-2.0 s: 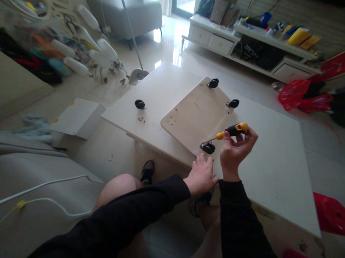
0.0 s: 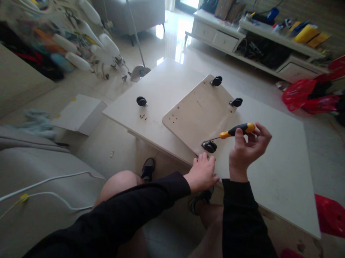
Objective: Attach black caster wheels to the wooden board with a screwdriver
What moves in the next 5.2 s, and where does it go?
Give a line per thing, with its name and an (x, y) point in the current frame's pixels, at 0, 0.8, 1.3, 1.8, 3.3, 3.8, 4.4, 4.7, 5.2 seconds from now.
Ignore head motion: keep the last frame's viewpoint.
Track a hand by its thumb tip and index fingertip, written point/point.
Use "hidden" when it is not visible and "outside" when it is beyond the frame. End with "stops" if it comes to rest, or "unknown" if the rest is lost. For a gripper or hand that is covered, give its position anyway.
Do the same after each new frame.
left hand: (217, 174)/(214, 163) (201, 140)/(205, 141) (202, 143)/(206, 142) stops
right hand: (237, 130)/(254, 126) (239, 133)/(253, 123) (236, 133)/(252, 123) (234, 134)/(252, 126) (240, 136)/(256, 126) (230, 132)/(250, 125) (233, 133)/(251, 124) (236, 134)/(253, 124) (229, 132)/(250, 125)

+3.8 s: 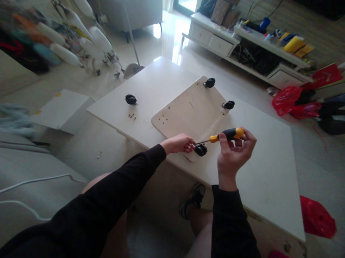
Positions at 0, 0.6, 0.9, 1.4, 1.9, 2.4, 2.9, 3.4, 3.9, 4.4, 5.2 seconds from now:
right hand: (219, 135)/(240, 129) (223, 136)/(241, 128) (226, 137)/(242, 128) (218, 135)/(240, 128) (226, 136)/(240, 127) (219, 135)/(237, 131) (223, 136)/(243, 131) (222, 136)/(243, 131) (220, 135)/(238, 129) (222, 135)/(241, 132) (234, 137)/(246, 131)

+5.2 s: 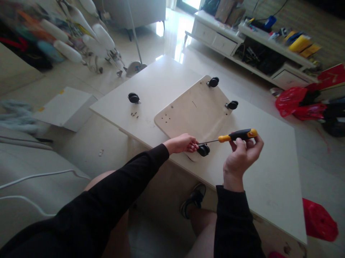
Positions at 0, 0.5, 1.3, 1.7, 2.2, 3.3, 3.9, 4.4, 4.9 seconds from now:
yellow and black screwdriver: (234, 136) (235, 138) (235, 137) (236, 137) (237, 138) (246, 141) (244, 140) (238, 137) (242, 137)
small metal screw: hidden hidden hidden (199, 144) (200, 142) hidden (160, 101) (135, 115) hidden
left hand: (196, 144)/(200, 144) (196, 144)/(200, 144) (196, 145)/(200, 145) (196, 145)/(200, 145) (197, 142)/(200, 144) (197, 142)/(199, 145) (161, 101)/(159, 101) (134, 116)/(133, 117) (152, 105)/(155, 107)
right hand: (238, 138)/(251, 132) (238, 135)/(252, 133) (237, 137)/(254, 132) (241, 138)/(254, 132) (241, 137)/(256, 133) (251, 142)/(268, 142) (250, 139)/(265, 141) (243, 136)/(258, 137) (249, 136)/(265, 138)

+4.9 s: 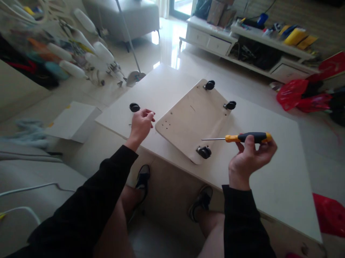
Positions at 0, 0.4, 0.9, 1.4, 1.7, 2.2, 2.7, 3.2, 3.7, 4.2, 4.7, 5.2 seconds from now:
yellow and black screwdriver: (241, 138) (230, 139) (233, 139) (224, 140) (224, 140) (222, 140) (220, 141) (218, 137) (222, 141) (224, 145) (223, 144) (222, 144)
left hand: (153, 113)/(155, 116) (187, 137)/(189, 136) (201, 164)/(204, 151) (205, 173)/(203, 151) (204, 173)/(204, 151) (204, 172)/(204, 153) (203, 149)/(208, 145) (207, 148)/(203, 148) (208, 150)/(208, 151) (210, 152)/(208, 153) (208, 150)/(205, 150) (208, 150)/(203, 149)
right hand: (248, 137)/(264, 137) (229, 138)/(249, 131) (232, 138)/(252, 133) (219, 140)/(237, 133) (219, 139)/(236, 133) (216, 143)/(235, 133) (220, 146)/(230, 130) (215, 144)/(233, 134) (220, 144)/(232, 136) (219, 145)/(233, 136) (215, 144)/(229, 137) (214, 144)/(226, 138)

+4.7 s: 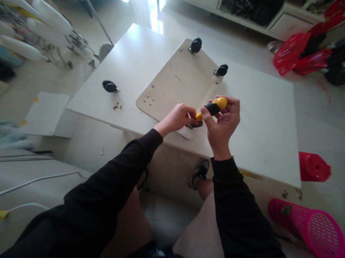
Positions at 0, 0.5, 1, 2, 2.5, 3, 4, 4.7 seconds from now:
yellow and black screwdriver: (210, 109) (208, 109) (209, 110) (210, 111) (210, 110) (211, 109) (236, 109) (238, 110)
left hand: (197, 122)/(194, 122) (197, 123)/(192, 122) (199, 124)/(194, 123) (199, 125)/(196, 124) (198, 124)/(197, 124) (198, 124)/(197, 123) (184, 124)/(186, 124) (187, 124)/(186, 126)
right hand: (200, 110)/(217, 100) (199, 110)/(213, 102) (201, 111)/(213, 104) (202, 111)/(213, 104) (203, 111)/(213, 103) (204, 111)/(213, 102) (251, 96)/(246, 103) (252, 96)/(246, 106)

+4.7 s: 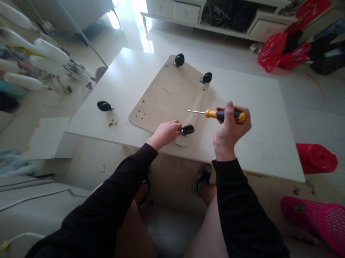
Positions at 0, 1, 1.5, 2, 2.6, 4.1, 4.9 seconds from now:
yellow and black screwdriver: (220, 115) (224, 113) (229, 114) (245, 124) (218, 128) (208, 129) (207, 127)
left hand: (180, 132)/(180, 133) (111, 123)/(108, 122) (120, 110)/(119, 111) (180, 135)/(181, 127) (177, 135)/(181, 134) stops
right hand: (230, 101)/(228, 110) (235, 99)/(232, 109) (242, 99)/(239, 107) (248, 122)/(261, 118) (210, 128)/(218, 124) (200, 130)/(207, 123) (203, 132)/(214, 118)

